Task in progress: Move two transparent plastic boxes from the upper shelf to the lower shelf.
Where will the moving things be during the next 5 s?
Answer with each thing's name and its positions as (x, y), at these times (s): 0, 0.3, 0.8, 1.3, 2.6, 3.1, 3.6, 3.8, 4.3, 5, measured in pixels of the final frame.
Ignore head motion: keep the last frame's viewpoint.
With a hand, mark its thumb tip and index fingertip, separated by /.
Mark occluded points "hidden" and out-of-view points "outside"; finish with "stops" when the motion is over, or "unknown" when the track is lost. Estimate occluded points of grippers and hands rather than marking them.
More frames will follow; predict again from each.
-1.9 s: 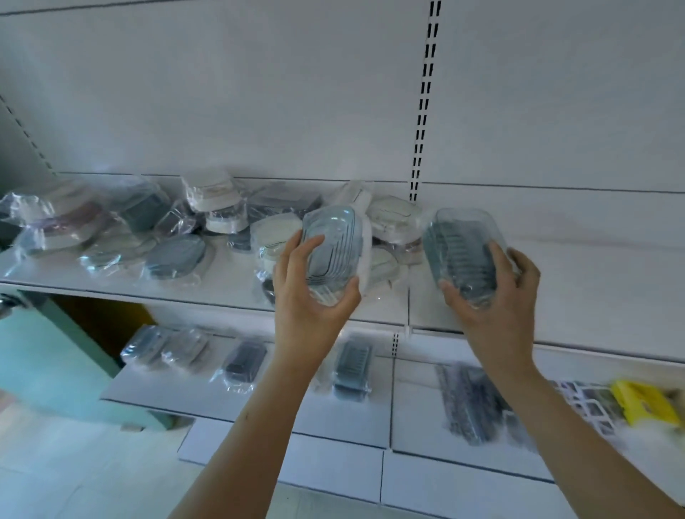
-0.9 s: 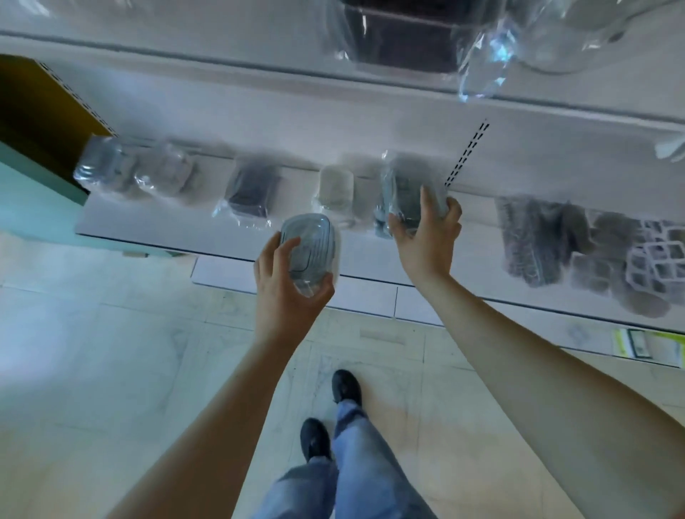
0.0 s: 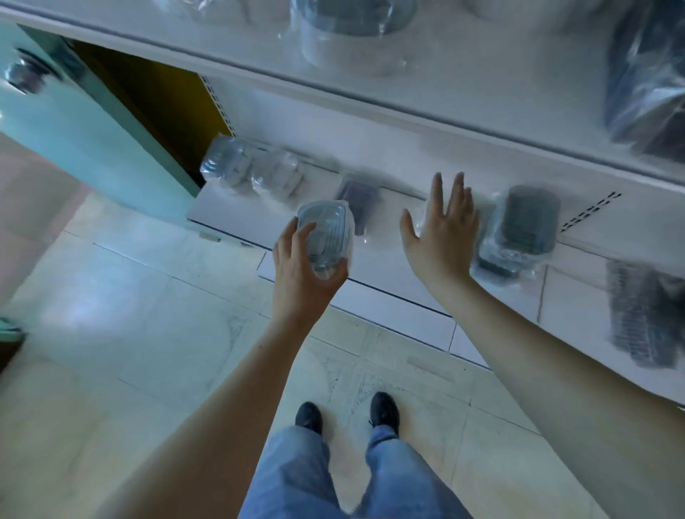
light blue lidded soap box: (325, 234) (236, 196) (199, 145) (209, 139) (213, 149) stops
pale green lidded soap box: outside outside outside outside outside outside outside outside outside (128, 226)
pale green lidded soap box: outside outside outside outside outside outside outside hidden hidden (300, 196)
left hand: (344, 264)/(314, 226) (259, 222)/(227, 186) (216, 162)/(200, 137) (228, 167)/(209, 131) outside outside outside outside unknown
right hand: (406, 210)/(439, 179) (303, 175)/(331, 144) (256, 170)/(285, 154) (266, 174)/(293, 156) unknown

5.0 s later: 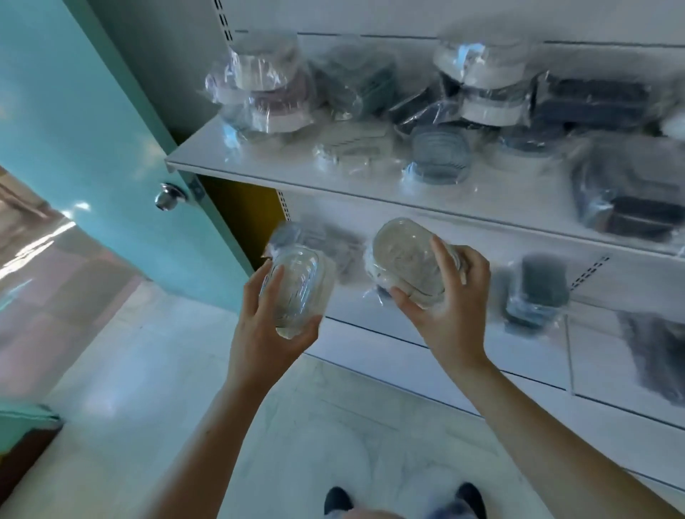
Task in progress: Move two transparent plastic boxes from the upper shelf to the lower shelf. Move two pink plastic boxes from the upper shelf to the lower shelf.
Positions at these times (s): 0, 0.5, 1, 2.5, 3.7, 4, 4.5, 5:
pale green lidded soap box: (299, 287) (308, 274) (334, 265) (438, 281) stops
pale green lidded soap box: (412, 262) (369, 292) (394, 277) (477, 280) hidden hidden hidden hidden
left hand: (319, 319)/(284, 266) (320, 290)/(303, 265) (345, 288)/(333, 259) (445, 313)/(439, 271) (609, 222)/(629, 188) outside outside outside
right hand: (394, 287)/(435, 239) (372, 284)/(369, 295) (385, 275)/(403, 286) (472, 275)/(500, 262) outside outside outside outside

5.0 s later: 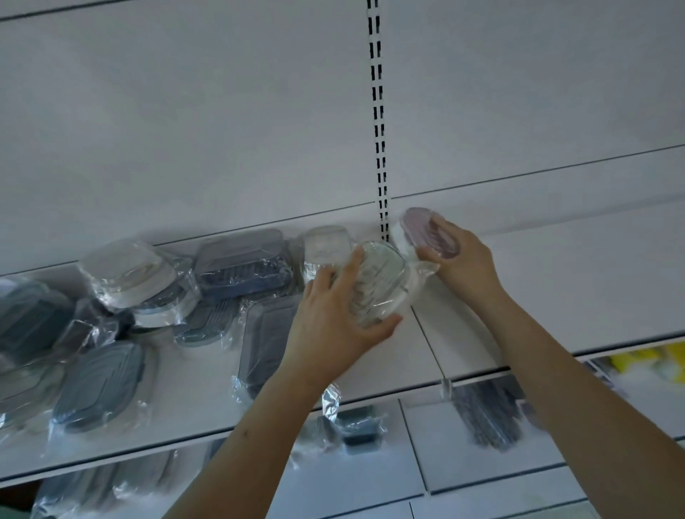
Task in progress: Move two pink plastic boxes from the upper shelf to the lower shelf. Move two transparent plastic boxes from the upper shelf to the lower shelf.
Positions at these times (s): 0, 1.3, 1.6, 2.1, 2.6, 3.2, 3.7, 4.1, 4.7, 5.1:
pale green lidded soap box: (382, 281) outside outside (211, 481) (264, 424) stops
pink lidded soap box: (427, 234) outside (152, 511) (266, 511) outside (408, 457) (409, 409) stops
left hand: (399, 316)/(357, 241) outside outside (224, 490)/(198, 460) (274, 428)/(253, 416) (329, 479)/(330, 453) (366, 494)/(368, 466) (373, 504)/(364, 469) outside/(272, 504) (212, 418)/(195, 383)
right hand: (415, 251)/(431, 218) outside outside/(158, 489) outside/(273, 491) outside/(343, 504) (396, 473)/(424, 442) (400, 426)/(410, 396) (391, 424)/(405, 397) (280, 462)/(290, 400) (292, 301)/(308, 254)

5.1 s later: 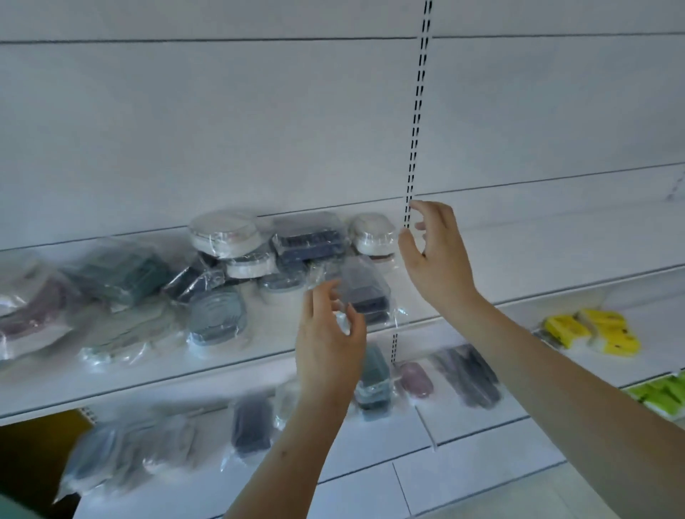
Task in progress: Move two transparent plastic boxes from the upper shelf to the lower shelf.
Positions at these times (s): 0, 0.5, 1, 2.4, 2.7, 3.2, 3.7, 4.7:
dark grey rectangular soap box: (362, 290) (354, 289) (338, 297) (176, 505) (224, 448) (248, 408) (248, 412) (247, 419)
clear white soap box: (372, 234) (367, 230) (374, 231) (252, 436) (280, 430) (298, 426) (230, 409) (161, 434)
left hand: (349, 306)/(339, 283) (400, 292)/(350, 264) (362, 308)/(332, 265) outside/(143, 495) (238, 462)/(205, 440) (267, 421)/(236, 403) (214, 458)/(191, 441) outside/(132, 500)
right hand: (404, 230)/(409, 205) (353, 243)/(370, 216) (367, 251)/(385, 214) (244, 477)/(250, 412) (269, 458)/(283, 409) (285, 447)/(303, 408) (216, 430)/(232, 396) (118, 456)/(150, 414)

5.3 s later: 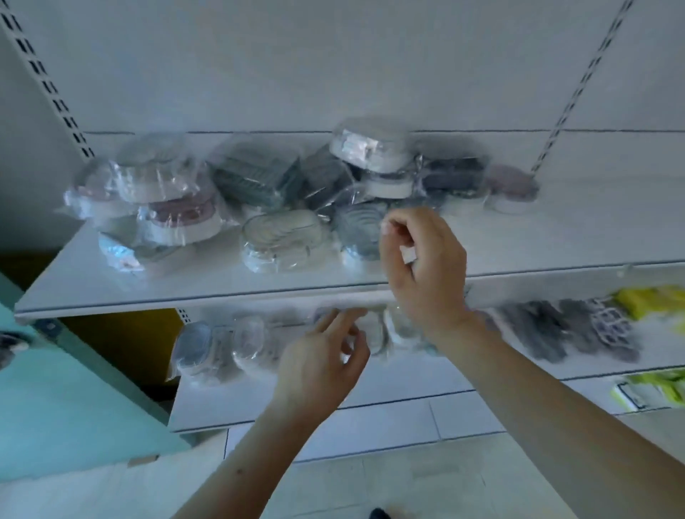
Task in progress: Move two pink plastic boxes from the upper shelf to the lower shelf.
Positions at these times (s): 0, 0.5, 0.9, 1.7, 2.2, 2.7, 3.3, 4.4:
dark grey rectangular soap box: (451, 166) (451, 166) (460, 161) (502, 155) (525, 180) (398, 378) (334, 330) (357, 326)
pink lidded soap box: (511, 186) (511, 186) (504, 184) (528, 197) (547, 219) (496, 341) (402, 348) (520, 326)
left hand: (360, 332)/(365, 311) (478, 211)/(477, 182) (470, 174)/(445, 132) (507, 181)/(479, 132) (526, 221)/(482, 153) (413, 422)/(362, 350) (347, 338)/(300, 332) (460, 368)/(444, 340)
right hand: (394, 225)/(390, 231) (534, 184)/(552, 160) (496, 194)/(508, 175) (525, 212)/(534, 187) (538, 236)/(556, 202) (475, 371)/(505, 323) (392, 366)/(408, 335) (505, 336)/(526, 321)

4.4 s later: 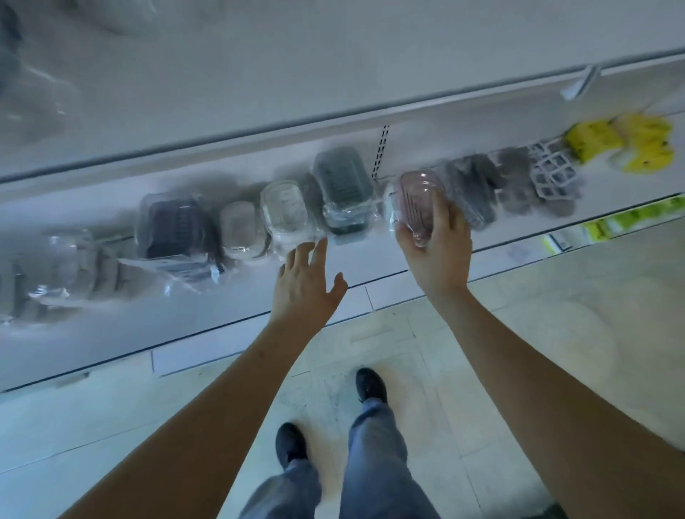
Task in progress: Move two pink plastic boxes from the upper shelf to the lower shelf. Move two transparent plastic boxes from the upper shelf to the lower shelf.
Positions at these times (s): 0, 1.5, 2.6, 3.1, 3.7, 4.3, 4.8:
pink lidded soap box: (420, 203) (400, 197) (400, 197) (400, 197) (400, 197) (400, 197) hidden
light blue lidded soap box: outside outside outside outside outside outside (44, 362)
left hand: (339, 272)/(319, 237) (407, 264)/(393, 227) (62, 77)/outside (4, 111)/outside outside outside outside
right hand: (399, 221)/(434, 193) (451, 160)/(428, 141) outside (119, 58)/outside outside outside (41, 388)/(38, 342)

